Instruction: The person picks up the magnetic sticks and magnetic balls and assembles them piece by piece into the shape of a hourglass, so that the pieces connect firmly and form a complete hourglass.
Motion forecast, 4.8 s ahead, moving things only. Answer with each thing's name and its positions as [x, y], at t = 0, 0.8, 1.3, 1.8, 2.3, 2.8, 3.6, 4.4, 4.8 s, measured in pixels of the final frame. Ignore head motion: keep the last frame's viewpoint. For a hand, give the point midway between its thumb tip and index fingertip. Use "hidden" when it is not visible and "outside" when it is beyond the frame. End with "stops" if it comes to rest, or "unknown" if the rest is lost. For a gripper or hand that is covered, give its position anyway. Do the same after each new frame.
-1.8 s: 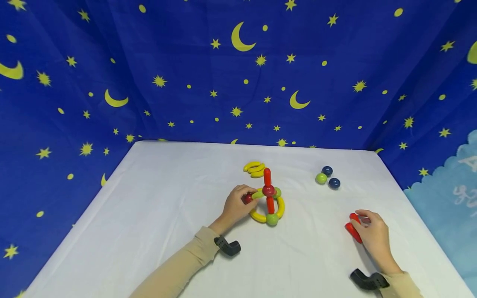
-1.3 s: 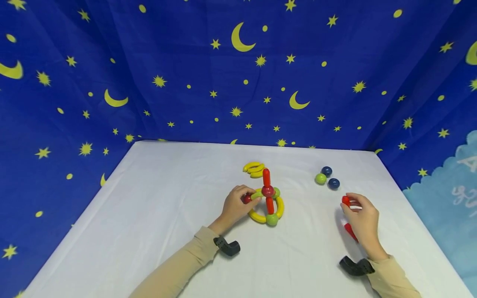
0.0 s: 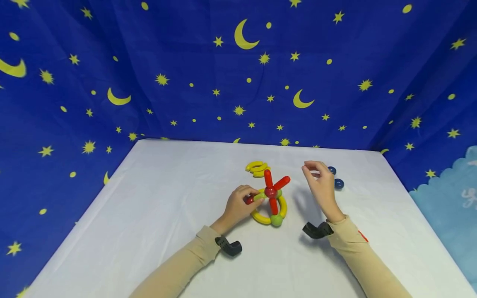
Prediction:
green magnetic ball: [322, 178] [315, 176] [272, 161] [266, 164] [266, 164] [264, 165] [261, 167] [256, 169] [256, 170]
dark blue magnetic ball: [338, 184] [338, 184] [338, 184] [338, 184] [337, 184] [335, 184] [290, 170] [280, 161] [280, 162]
left hand: [260, 198] [260, 197] [261, 197] [261, 193] [257, 165] [267, 165] [262, 166] [258, 169] [257, 171]
right hand: [302, 166] [310, 172] [270, 157] [270, 160] [327, 167] [332, 183] [288, 170] [284, 161] [278, 166]

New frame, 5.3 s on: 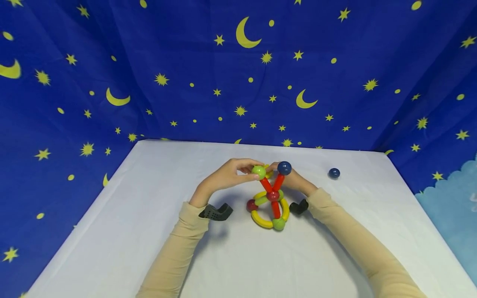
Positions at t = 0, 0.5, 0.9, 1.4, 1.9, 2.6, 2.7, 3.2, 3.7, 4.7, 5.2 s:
red magnetic stick: [366, 241] [366, 241] [366, 241] [366, 241] [366, 241] [366, 241] [362, 239] [308, 203] [284, 191] [278, 194] [278, 194]
green magnetic ball: [259, 172] [259, 173] [258, 173] [257, 173] [256, 174] [254, 176] [253, 177] [253, 184] [254, 187] stops
curved yellow magnetic stick: [267, 167] [267, 167] [269, 156] [271, 161] [273, 164] [268, 167] [268, 167] [268, 167] [261, 169] stops
right hand: [266, 178] [271, 165] [271, 150] [271, 156] [278, 157] [351, 224] [350, 229] [307, 198] [281, 190] [323, 169] [322, 171]

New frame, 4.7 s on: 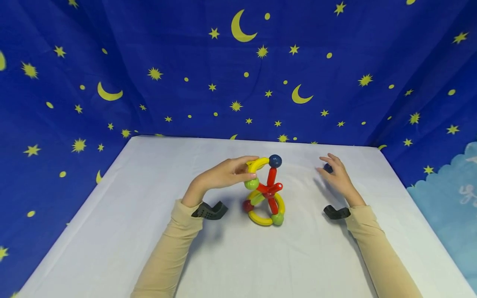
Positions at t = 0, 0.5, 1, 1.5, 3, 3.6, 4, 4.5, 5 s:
dark blue magnetic ball: [328, 168] [323, 169] [290, 175] [282, 182] [284, 187] stops
curved yellow magnetic stick: hidden hidden hidden hidden hidden [293, 176] [294, 175] [290, 163] [290, 171]
curved yellow magnetic stick: hidden hidden hidden hidden [264, 172] [298, 183] stops
right hand: [319, 164] [318, 166] [287, 175] [280, 179] [264, 172] [298, 186] [296, 176] [289, 156] [288, 165]

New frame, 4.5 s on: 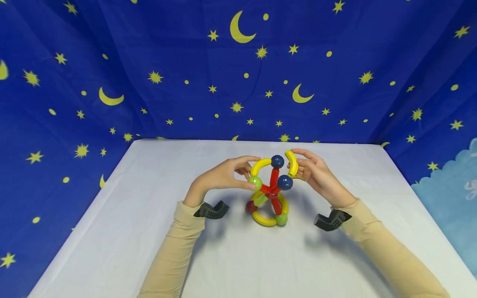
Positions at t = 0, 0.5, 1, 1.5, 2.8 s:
right hand: [292, 156] [290, 165] [296, 169] [299, 179] unknown

